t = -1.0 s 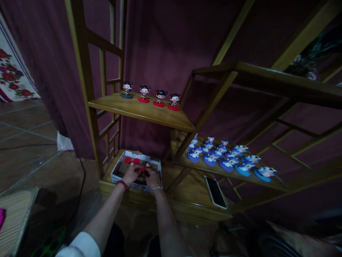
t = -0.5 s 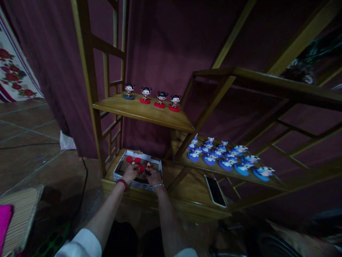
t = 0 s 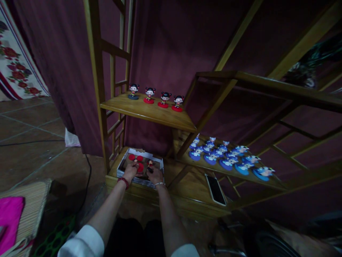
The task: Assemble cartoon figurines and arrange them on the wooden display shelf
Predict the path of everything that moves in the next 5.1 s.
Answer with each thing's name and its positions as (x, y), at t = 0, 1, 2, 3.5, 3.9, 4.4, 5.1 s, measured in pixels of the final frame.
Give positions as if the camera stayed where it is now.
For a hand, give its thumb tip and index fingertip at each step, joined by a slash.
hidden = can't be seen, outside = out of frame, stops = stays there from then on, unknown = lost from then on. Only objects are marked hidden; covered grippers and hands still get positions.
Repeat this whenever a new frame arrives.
round red figurine base: (140, 168) (139, 171) (138, 176) (139, 182) (139, 186) (135, 194) (133, 198)
black-haired cartoon figurine: (150, 171) (149, 172) (151, 176) (149, 179) (148, 183) (145, 190) (141, 194)
left hand: (140, 165)/(141, 163) (138, 168)/(139, 167) (137, 176)/(141, 168) (138, 181)/(140, 175) (137, 184)/(138, 179) (134, 191)/(135, 187) (131, 199)/(134, 192)
right hand: (147, 171)/(148, 168) (147, 173)/(147, 169) (148, 177)/(148, 173) (147, 180)/(147, 181) (146, 184)/(146, 182) (142, 191)/(144, 187) (140, 198)/(141, 191)

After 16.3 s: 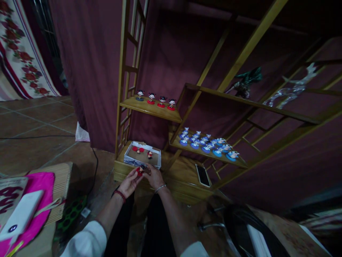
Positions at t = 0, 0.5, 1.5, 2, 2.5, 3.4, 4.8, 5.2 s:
round red figurine base: (139, 173) (139, 168) (139, 159) (138, 152) (138, 144) (138, 130) (136, 116) (137, 111)
black-haired cartoon figurine: (142, 168) (140, 165) (140, 154) (139, 149) (138, 140) (139, 126) (136, 112) (138, 106)
left hand: (138, 173)/(139, 167) (137, 171)/(137, 164) (137, 162)/(137, 154) (136, 154)/(136, 148) (136, 144)/(134, 140) (137, 130)/(133, 127) (134, 117)/(131, 114) (133, 113)/(134, 109)
right hand: (144, 175)/(144, 164) (141, 172)/(141, 164) (140, 163)/(140, 160) (138, 156)/(139, 153) (137, 147)/(137, 143) (137, 134)/(138, 131) (135, 120)/(136, 117) (136, 113)/(138, 111)

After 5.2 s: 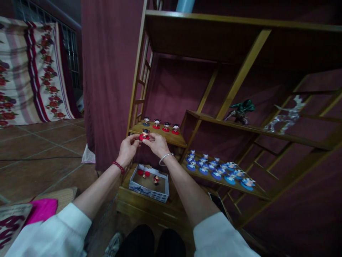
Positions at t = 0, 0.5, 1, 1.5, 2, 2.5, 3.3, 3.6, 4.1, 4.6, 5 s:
round red figurine base: (144, 138) (147, 132) (146, 129) (145, 128) stops
black-haired cartoon figurine: (145, 133) (147, 127) (146, 125) (145, 124) stops
left hand: (141, 140)/(141, 136) (140, 136)/(143, 131) (139, 135)/(142, 128) (137, 132)/(142, 127) (137, 131)/(141, 125) (138, 130)/(141, 125) (139, 129)/(142, 126) stops
right hand: (143, 140)/(145, 138) (145, 134)/(147, 132) (144, 130)/(146, 129) (143, 129)/(145, 128) (143, 127)/(145, 127) (142, 128)/(145, 125) (143, 127)/(146, 125) (143, 127)/(146, 125) (143, 127)/(145, 126) (144, 128)/(146, 126) (147, 129)/(147, 126)

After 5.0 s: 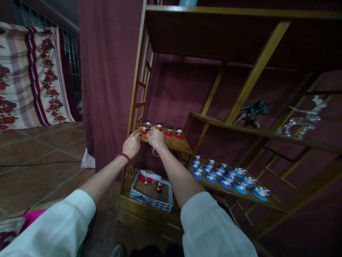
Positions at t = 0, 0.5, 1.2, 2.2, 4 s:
left hand: (140, 138)/(143, 134) (142, 144)/(145, 140) (146, 169)/(148, 167) (153, 194)/(155, 193) (151, 188)/(153, 187)
right hand: (149, 134)/(149, 130) (150, 137)/(147, 135) (148, 163)/(145, 161) (154, 189)/(151, 188) (160, 195)/(157, 194)

